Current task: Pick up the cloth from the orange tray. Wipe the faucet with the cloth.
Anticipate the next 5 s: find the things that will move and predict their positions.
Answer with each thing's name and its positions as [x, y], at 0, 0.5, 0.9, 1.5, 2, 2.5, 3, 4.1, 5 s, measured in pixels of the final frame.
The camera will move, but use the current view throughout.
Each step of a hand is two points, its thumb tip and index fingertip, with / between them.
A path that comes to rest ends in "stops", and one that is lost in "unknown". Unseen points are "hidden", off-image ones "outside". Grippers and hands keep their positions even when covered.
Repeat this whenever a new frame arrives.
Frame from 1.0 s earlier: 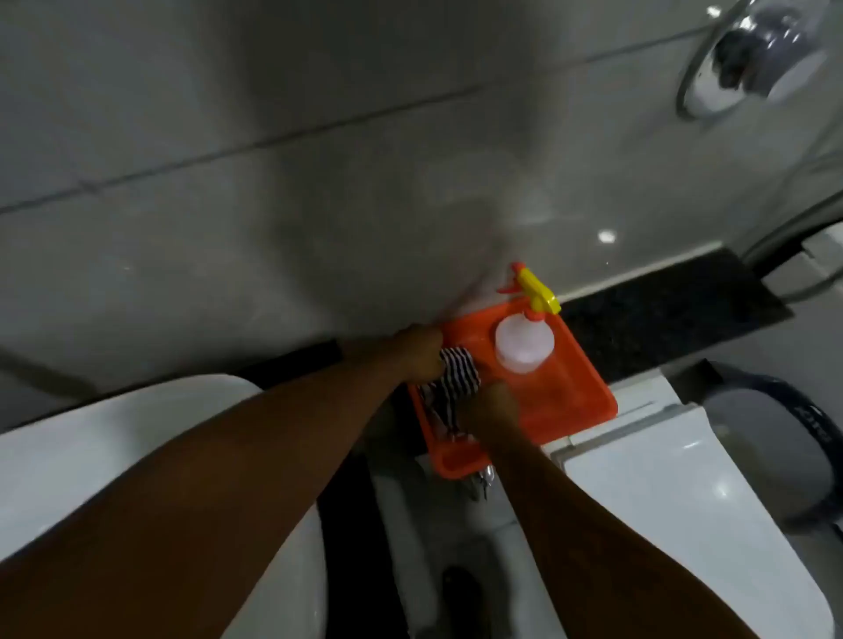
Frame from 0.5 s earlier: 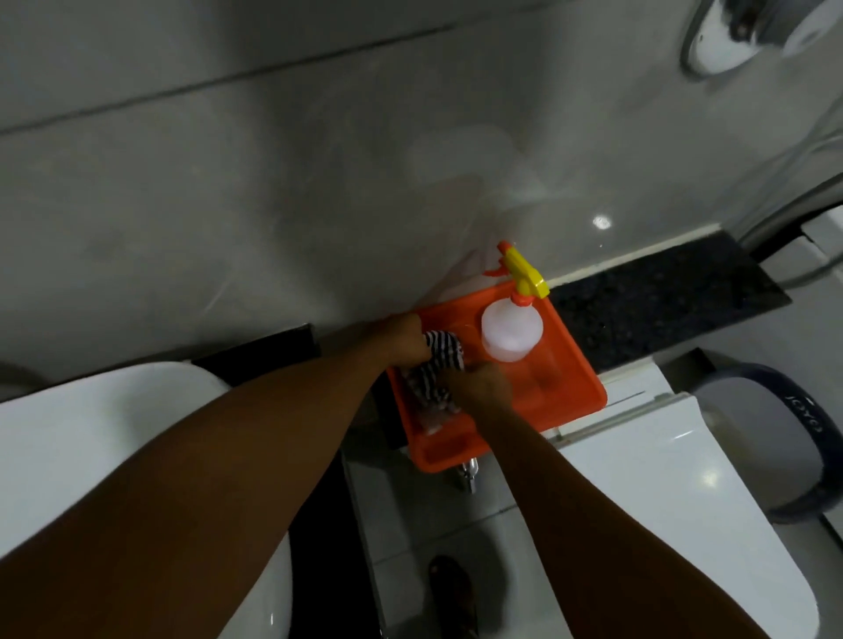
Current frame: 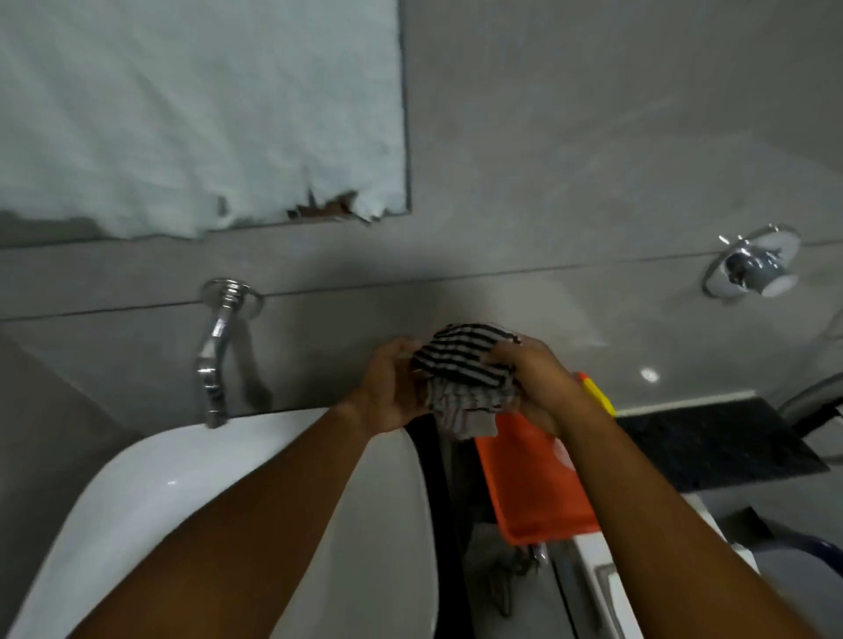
black-and-white striped cloth: [466, 375] [234, 307] [253, 310] [244, 326] [223, 401] [224, 422] [218, 380] [238, 336] [276, 476]
left hand: [426, 349]/[444, 358] [192, 303]/[182, 308] [252, 297]/[247, 309] [258, 312]/[261, 315] [236, 395]/[221, 395] [219, 411]/[229, 395] [214, 354]/[238, 357] [244, 315]/[247, 334] [246, 485]/[285, 464]
right hand: [486, 365]/[460, 345] [255, 303]/[267, 296] [287, 279]/[290, 266] [323, 302]/[320, 251] [320, 304]/[316, 249] [322, 305]/[323, 251] [324, 309]/[323, 254] [324, 308]/[321, 254] [295, 463]/[291, 459]

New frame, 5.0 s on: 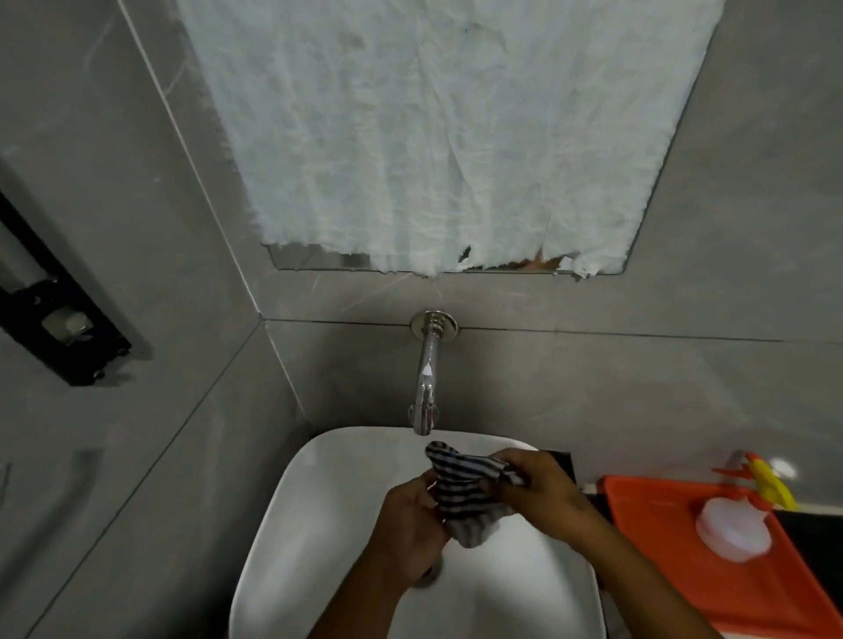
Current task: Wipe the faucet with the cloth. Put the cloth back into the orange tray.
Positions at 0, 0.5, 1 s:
black-and-white striped cloth: [468, 490] [661, 507] [671, 552]
left hand: [444, 491]/[471, 481] [658, 482]/[636, 456] [659, 525]/[658, 517]
right hand: [486, 482]/[481, 477] [689, 543]/[678, 540] [693, 579]/[687, 578]

